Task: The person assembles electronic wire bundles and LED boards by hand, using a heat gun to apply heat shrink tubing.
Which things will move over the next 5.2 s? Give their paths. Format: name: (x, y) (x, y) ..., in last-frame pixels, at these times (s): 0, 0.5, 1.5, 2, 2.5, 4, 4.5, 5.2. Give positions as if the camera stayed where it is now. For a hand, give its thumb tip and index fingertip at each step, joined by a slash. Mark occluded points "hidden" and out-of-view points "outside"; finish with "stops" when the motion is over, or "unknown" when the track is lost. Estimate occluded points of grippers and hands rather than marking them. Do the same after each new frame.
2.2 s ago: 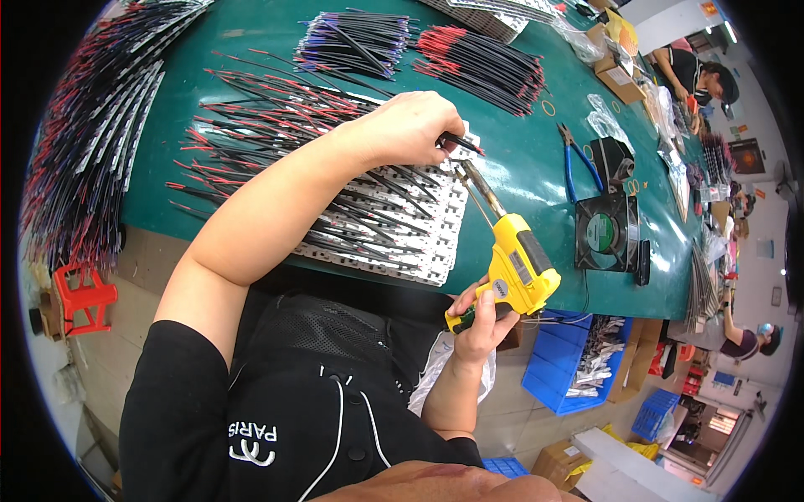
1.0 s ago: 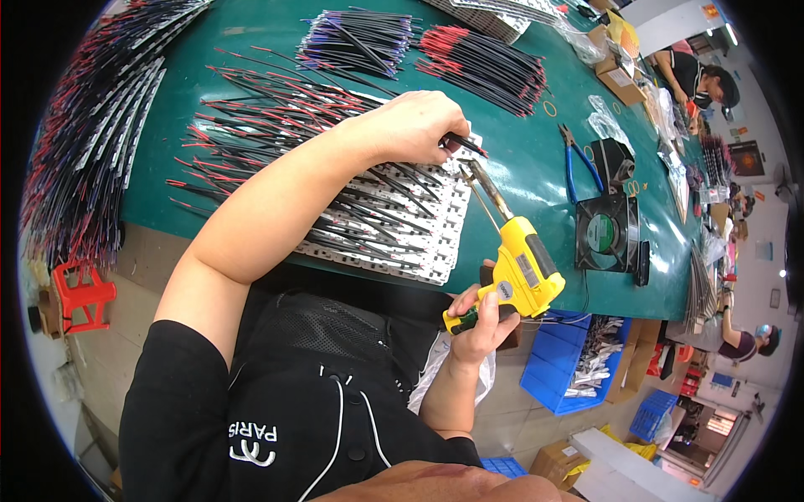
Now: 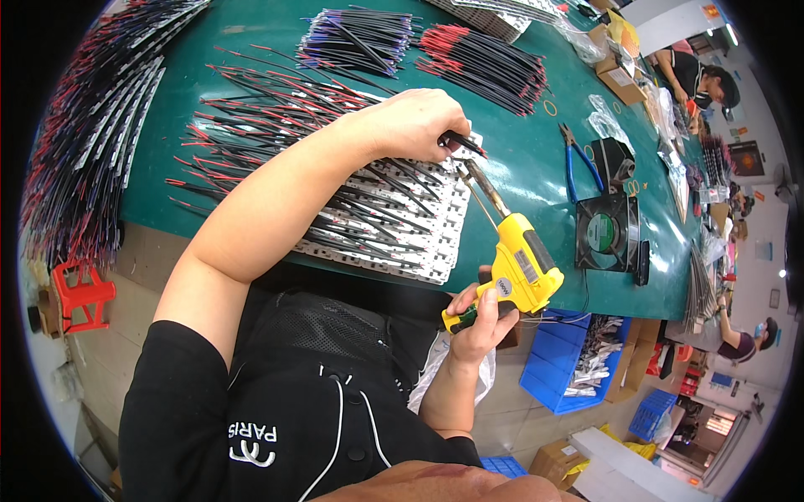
yellow soldering gun: (520, 265) (512, 273) (514, 274) (530, 283) (551, 296) (531, 243) (521, 238) (537, 241)
small bunch of red-tipped black wires: (460, 141) (459, 133) (468, 139) (457, 128) hidden (447, 116) stops
left hand: (449, 149)/(448, 138) (446, 149)/(449, 140) (455, 149)/(461, 135) (456, 142)/(460, 127) outside (442, 134)/(432, 125) stops
right hand: (490, 290)/(490, 274) (479, 297)/(484, 281) (477, 298)/(498, 276) (497, 303)/(501, 275) (517, 315)/(520, 285) (505, 267)/(506, 253) (493, 265)/(498, 250) (513, 268)/(508, 255)

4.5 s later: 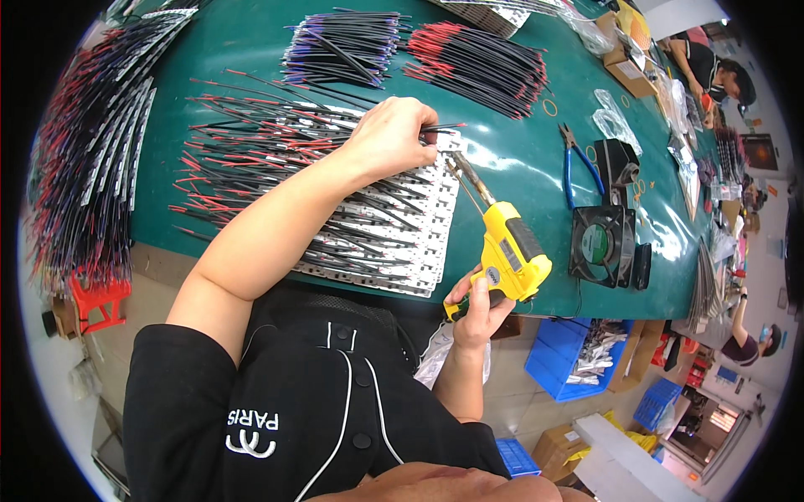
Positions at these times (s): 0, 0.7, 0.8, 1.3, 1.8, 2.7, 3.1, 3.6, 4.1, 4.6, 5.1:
yellow soldering gun: (507, 252) (522, 257) (520, 257) (508, 254) (527, 261) (539, 297) (536, 312) (539, 309) (548, 305) (546, 322) (547, 320)
small bunch of red-tipped black wires: (435, 129) (436, 127) (436, 126) (440, 131) (444, 134) (432, 76) (429, 96) (430, 101) (428, 102) stops
left hand: (431, 147)/(421, 138) (428, 147)/(423, 138) (427, 149)/(423, 138) (427, 149)/(425, 139) (427, 150)/(429, 138) (435, 81)/(439, 65) (436, 102)/(431, 94) (434, 111)/(433, 101) stops
right hand: (478, 279)/(484, 263) (496, 284)/(493, 269) (493, 284)/(492, 269) (478, 284)/(483, 268) (488, 287)/(509, 258) (503, 321)/(508, 290) (505, 337)/(507, 302) (504, 332)/(510, 300) (513, 328)/(519, 294) (514, 340)/(518, 309) (511, 342)/(515, 307)

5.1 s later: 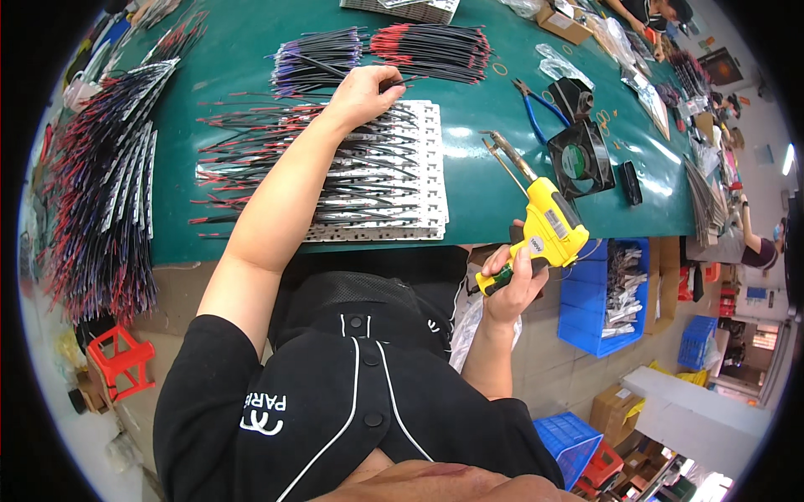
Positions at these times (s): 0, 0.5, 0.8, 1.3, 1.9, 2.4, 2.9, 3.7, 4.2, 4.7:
yellow soldering gun: (550, 222) (551, 225) (553, 219) (528, 168) (504, 167) (498, 166) (508, 165) (496, 170) (500, 173) (496, 177)
small bunch of red-tipped black wires: (393, 84) (391, 82) (397, 53) (416, 86) (410, 103) (412, 105) (415, 105) (414, 106) (416, 106) hidden
left hand: (402, 88)/(397, 82) (407, 84)/(399, 81) (391, 56)/(395, 49) (414, 96)/(413, 89) (408, 109)/(403, 102) stops
right hand: (526, 250)/(519, 222) (526, 252)/(520, 224) (530, 242)/(525, 217) (507, 197)/(502, 175) (489, 194)/(483, 180) (481, 193)/(477, 187) (490, 193)/(490, 174) (479, 199)/(477, 190) (481, 203)/(481, 191) (477, 207)/(484, 183)

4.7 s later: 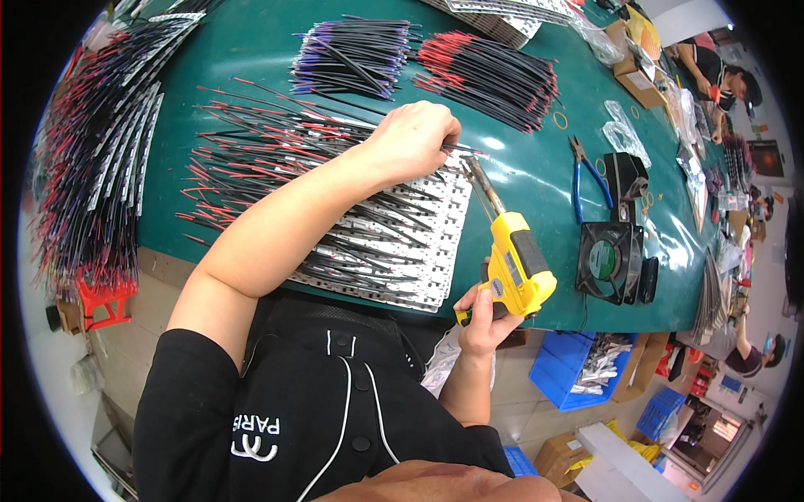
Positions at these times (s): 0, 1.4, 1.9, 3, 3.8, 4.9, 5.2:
yellow soldering gun: (515, 264) (555, 306) (564, 311) (577, 320) (575, 322) (587, 314) (585, 305)
white LED panel with attached wires: (367, 215) (367, 215) (367, 215) (367, 215) (346, 201) (203, 84) (203, 103)
single black wire: (353, 104) (409, 107) (470, 98) (487, 130) (478, 124) stops
right hand: (483, 291)/(500, 265) (521, 323)/(534, 301) (528, 326)/(531, 310) (546, 332)/(553, 307) (542, 339)/(548, 309) (557, 330)/(566, 297) (553, 322)/(560, 289)

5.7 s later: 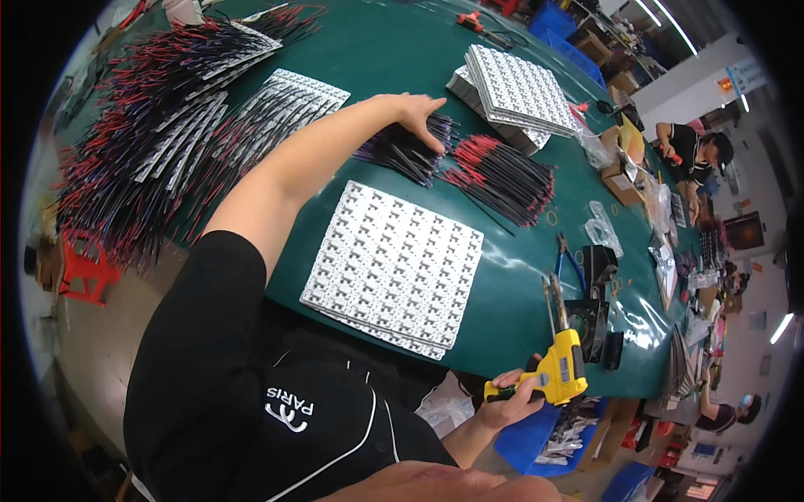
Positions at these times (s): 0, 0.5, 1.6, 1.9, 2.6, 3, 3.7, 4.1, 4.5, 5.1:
yellow soldering gun: (559, 368) (561, 343) (565, 343) (565, 346) (572, 335) (576, 330) (569, 334) (579, 341) (569, 379) (549, 336)
left hand: (437, 153)/(441, 101) (398, 176)/(441, 123) (316, 426)/(360, 416) (221, 425)/(265, 440) (233, 381)/(237, 365) (254, 419)/(275, 402) (221, 387)/(240, 399) (85, 365)/(94, 394) (245, 354)/(254, 345) (426, 177)/(440, 144)
right hand: (536, 378)/(540, 358) (537, 353)/(540, 333) (539, 354)/(543, 330) (542, 359)/(545, 335) unknown

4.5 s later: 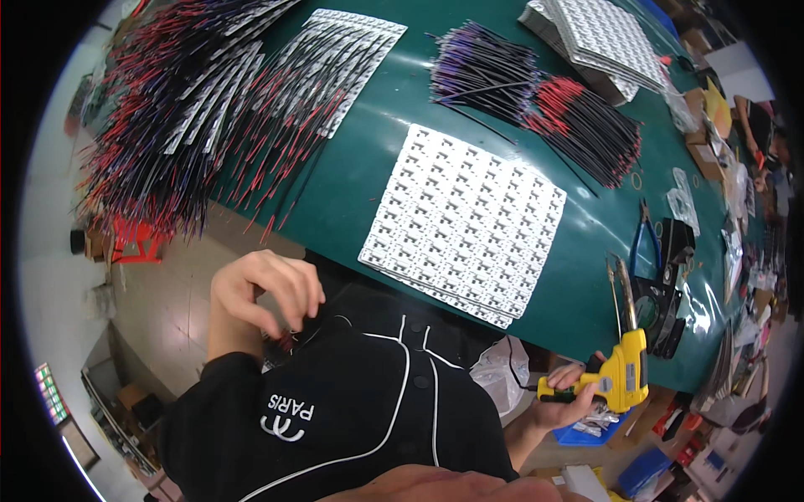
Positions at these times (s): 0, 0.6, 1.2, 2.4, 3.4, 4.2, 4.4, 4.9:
yellow soldering gun: (621, 373) (611, 313) (615, 312) stops
thick bunch of red-tipped black wires: hidden hidden hidden (593, 113) (651, 74) (596, 136) (594, 131) (607, 137)
left hand: (280, 335)/(289, 324) (489, 119)/(504, 82) (491, 122)/(507, 102) (597, 137)/(606, 122) (652, 85)/(655, 91) (617, 121)/(624, 125) (615, 121)/(621, 128) (634, 124)/(633, 135)
right hand: (598, 382)/(602, 351) (600, 327)/(596, 299) stops

